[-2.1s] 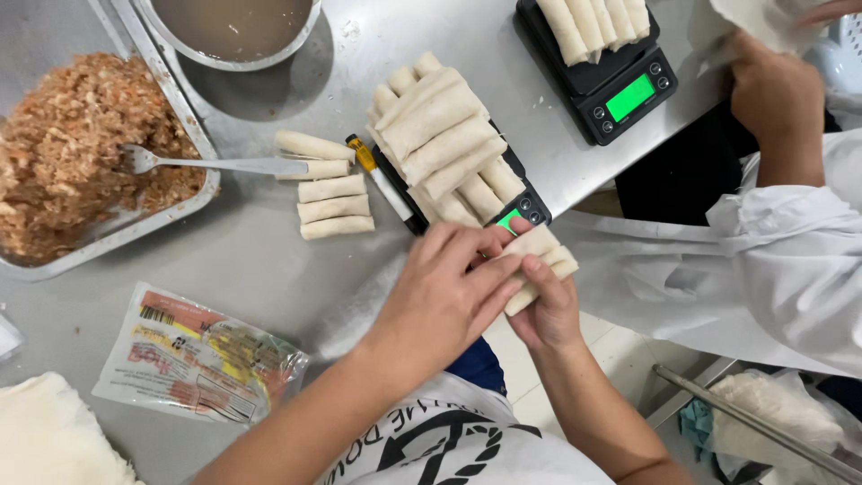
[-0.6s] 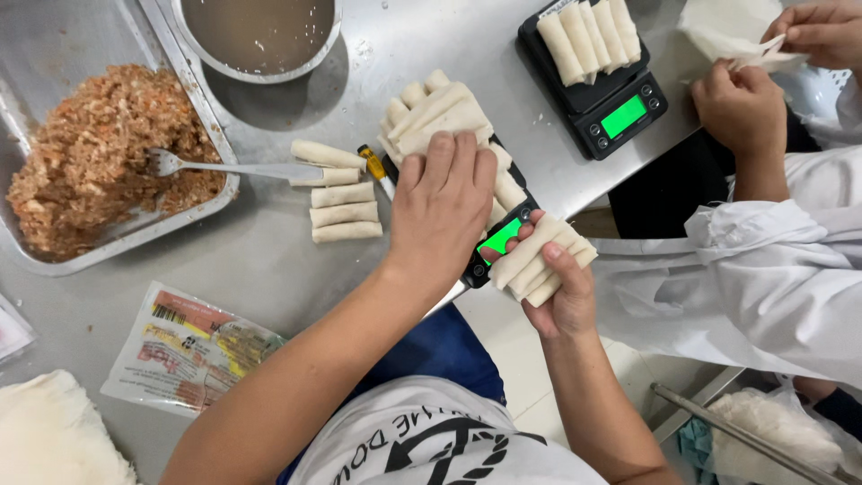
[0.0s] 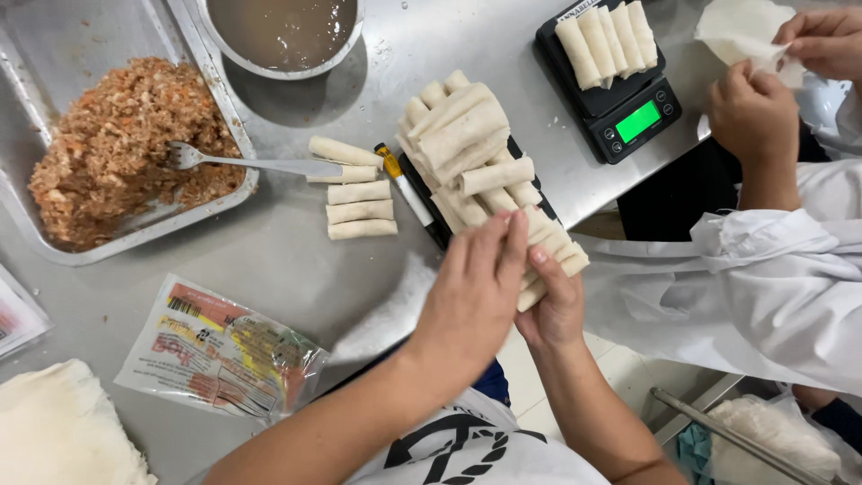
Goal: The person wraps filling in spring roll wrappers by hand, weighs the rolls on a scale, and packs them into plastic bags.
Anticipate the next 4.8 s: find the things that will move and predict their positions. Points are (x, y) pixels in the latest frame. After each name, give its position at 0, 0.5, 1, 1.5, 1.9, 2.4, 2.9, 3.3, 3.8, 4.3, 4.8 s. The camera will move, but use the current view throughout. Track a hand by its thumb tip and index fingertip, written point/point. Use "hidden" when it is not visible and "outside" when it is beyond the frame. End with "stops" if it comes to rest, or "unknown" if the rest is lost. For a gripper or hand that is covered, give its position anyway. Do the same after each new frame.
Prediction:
printed clear plastic bag: (222, 350) (222, 350) (222, 350) (222, 350) (222, 350) (225, 342) (230, 340) (219, 361) (242, 332) (264, 319) (291, 319)
bunch of spring rolls: (550, 256) (589, 257) (394, 355) (255, 450) (286, 361) (370, 427) (353, 358) (345, 353) (323, 333) (307, 334) (294, 340)
left hand: (519, 257)/(526, 219) (511, 195)/(525, 168) (274, 439)/(262, 358) outside/(149, 447) outside/(152, 393) (287, 411)/(270, 406) (310, 427)/(315, 420) (300, 379)/(292, 371) (312, 367)/(308, 361) (345, 380)/(344, 371) (342, 389)/(341, 369)
right hand: (534, 245)/(533, 222) (593, 246)/(582, 217) (380, 379)/(372, 309) outside/(171, 457) (295, 412)/(312, 388) (378, 456)/(352, 377) (341, 418)/(357, 339) (345, 378)/(346, 323) (345, 374)/(345, 318) (344, 369)/(336, 335) (301, 372)/(282, 330)

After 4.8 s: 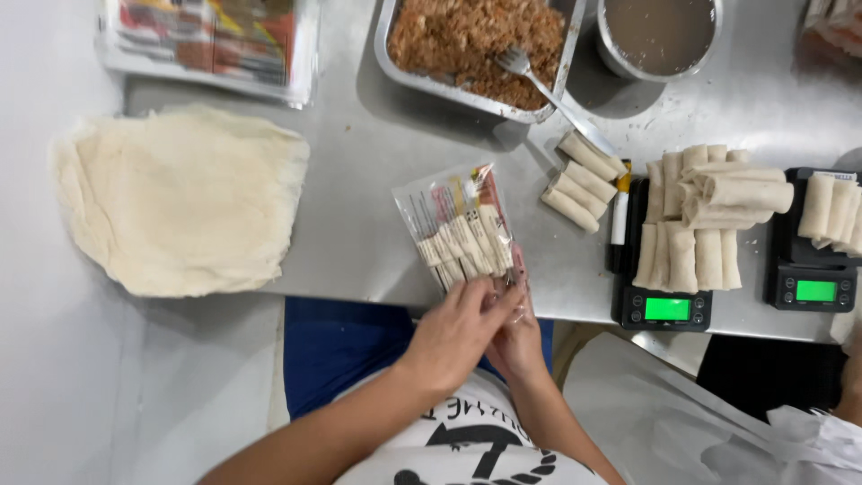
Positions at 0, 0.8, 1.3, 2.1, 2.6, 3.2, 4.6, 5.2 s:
printed clear plastic bag: (461, 232) (445, 240) (434, 226) stops
bunch of spring rolls: (465, 248) (428, 211) stops
bunch of spring rolls: hidden hidden (812, 228) (770, 274) (783, 290) (733, 338) (751, 316) (760, 318)
left hand: (505, 309)/(520, 293) (496, 270)/(491, 214) (742, 214)/(762, 190) (771, 249)/(773, 223) (765, 313)/(835, 270) (731, 279)/(757, 246) (739, 223)/(752, 205) (759, 242)/(806, 219)
right hand: (476, 274)/(479, 233) (532, 310)/(504, 292) (778, 235)/(816, 227) (780, 285)/(774, 250) (781, 298)/(772, 260) (756, 318)/(748, 298) (760, 301)/(752, 270) (771, 300)/(754, 267)

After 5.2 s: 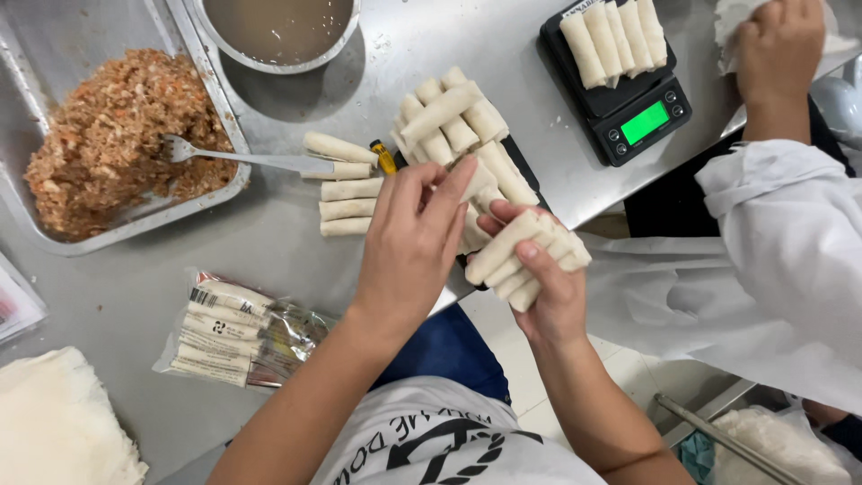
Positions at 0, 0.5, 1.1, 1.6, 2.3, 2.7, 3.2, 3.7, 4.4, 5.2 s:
printed clear plastic bag: (245, 331) (245, 331) (245, 331) (245, 331) (245, 331) (245, 331) (245, 331) (275, 351) (267, 329) (289, 338)
bunch of spring rolls: (220, 330) (220, 330) (220, 330) (220, 330) (220, 330) (220, 330) (220, 330) (241, 337) (232, 325) (238, 329)
bunch of spring rolls: (529, 257) (533, 255) (556, 237) (419, 344) outside (280, 426) (436, 365) (426, 349) (351, 370) (332, 363)
left hand: (462, 201)/(473, 160) (470, 255)/(499, 202) (476, 147)/(462, 96) (334, 309)/(368, 267) outside/(124, 476) outside/(160, 429) (314, 451)/(305, 385) (164, 357)/(169, 348) (313, 402)/(312, 371) (157, 379)/(158, 361)
right hand: (520, 240)/(506, 202) (518, 240)/(521, 206) (562, 228)/(543, 197) (430, 336)/(411, 295) outside (311, 448)/(452, 320) (469, 411)/(441, 336) (462, 385)/(425, 348) (374, 401)/(373, 322) (362, 379)/(372, 315)

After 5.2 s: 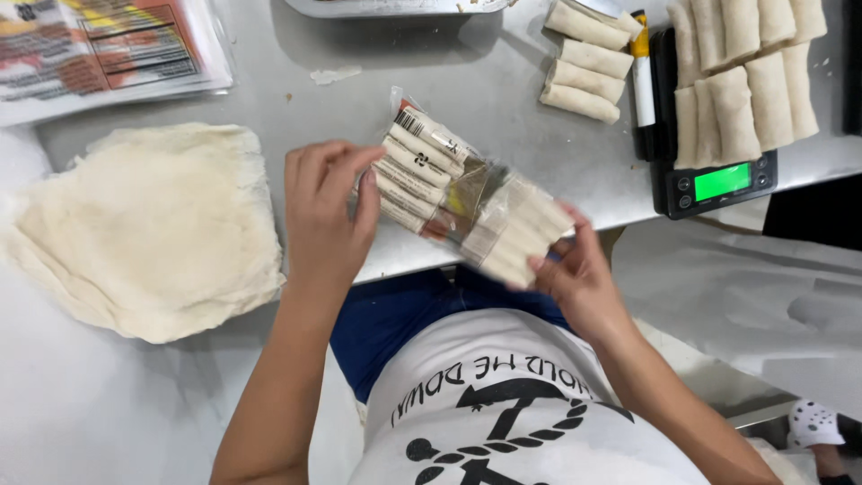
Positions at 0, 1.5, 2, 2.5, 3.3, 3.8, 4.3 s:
printed clear plastic bag: (465, 195) (388, 165) (365, 182) (360, 183) hidden hidden hidden
bunch of spring rolls: (418, 168) (370, 141) (358, 147) (354, 146) hidden hidden hidden
bunch of spring rolls: (515, 232) (416, 205) (362, 222) (362, 228) hidden hidden hidden
printed clear plastic bag: hidden hidden hidden (110, 37) (110, 37) outside (415, 209)
left hand: (369, 177)/(386, 154) (452, 262)/(411, 213) (338, 293)/(302, 283) (366, 263)/(382, 269) outside (82, 47)/(92, 53) (490, 224)/(479, 209)
right hand: (534, 259)/(559, 200) (444, 227)/(423, 182) (405, 308)/(392, 215) (483, 211)/(469, 203) (485, 194)/(471, 195) (484, 198)/(470, 196) (478, 237)/(493, 243)

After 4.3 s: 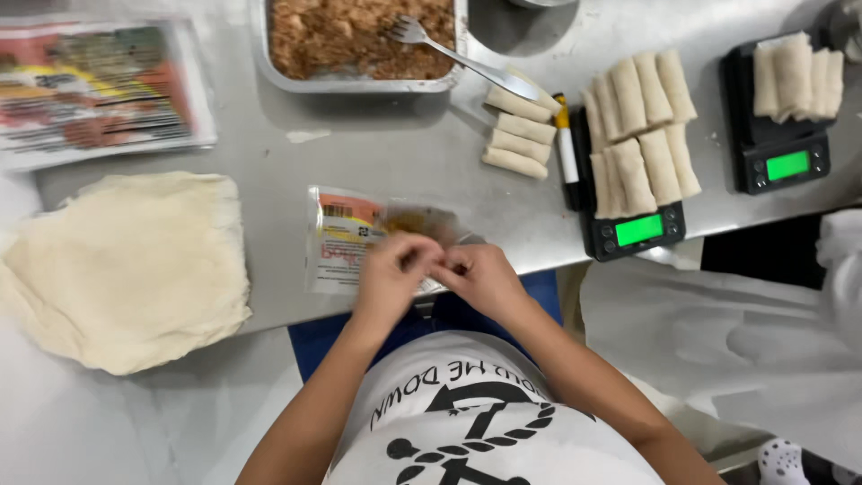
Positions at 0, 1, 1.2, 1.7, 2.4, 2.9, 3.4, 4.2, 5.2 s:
printed clear plastic bag: (384, 242) (457, 237) (446, 258) (359, 226) stops
bunch of spring rolls: hidden hidden hidden (654, 175) (649, 248) (661, 251) (627, 275) (677, 265) outside
left hand: (445, 256)/(436, 242) (520, 354)/(532, 360) (395, 235)/(377, 203) (591, 183)/(617, 173) (646, 184)/(666, 171) (631, 269)/(658, 215) (640, 179)/(645, 186) (692, 184)/(723, 172) (661, 177)/(679, 175)
right hand: (437, 268)/(451, 274) (501, 200)/(468, 161) (531, 268)/(481, 216) (654, 185)/(670, 166) (660, 237)/(644, 214) (651, 242)/(636, 199) (621, 252)/(613, 237) (669, 251)/(661, 225) outside

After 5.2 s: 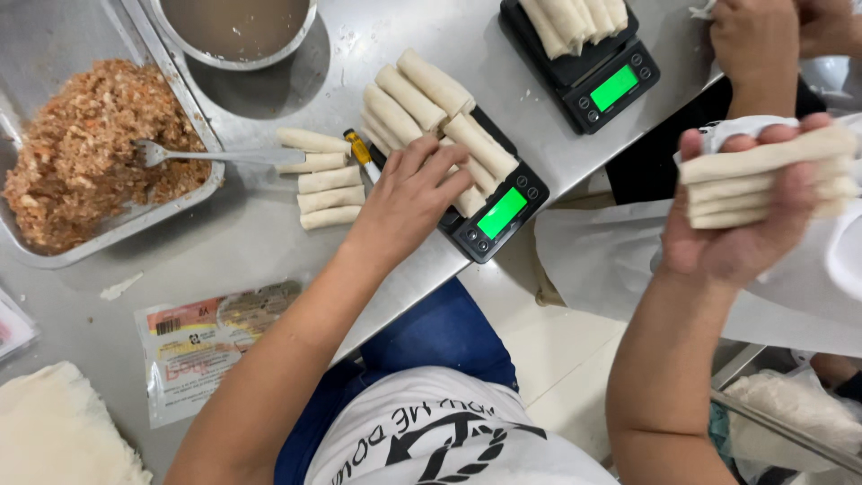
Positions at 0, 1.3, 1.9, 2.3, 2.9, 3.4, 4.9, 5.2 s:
printed clear plastic bag: (222, 348) (222, 348) (222, 348) (222, 348) (222, 348) (250, 316) (247, 304) (279, 286)
bunch of spring rolls: (765, 178) (555, 232) (340, 308) (251, 397) outside (365, 322) (312, 317) (297, 315)
left hand: (447, 190)/(458, 183) (476, 165)/(476, 158) (233, 311)/(232, 249) (160, 463)/(116, 390) outside (190, 338)/(144, 303) (304, 341)/(294, 326) (331, 348)/(334, 343)
right hand: (765, 179)/(776, 135) (554, 218)/(545, 197) (314, 312)/(305, 259) (274, 398)/(266, 329) outside (385, 357)/(385, 275) (347, 348)/(345, 282) (346, 335)/(351, 271)

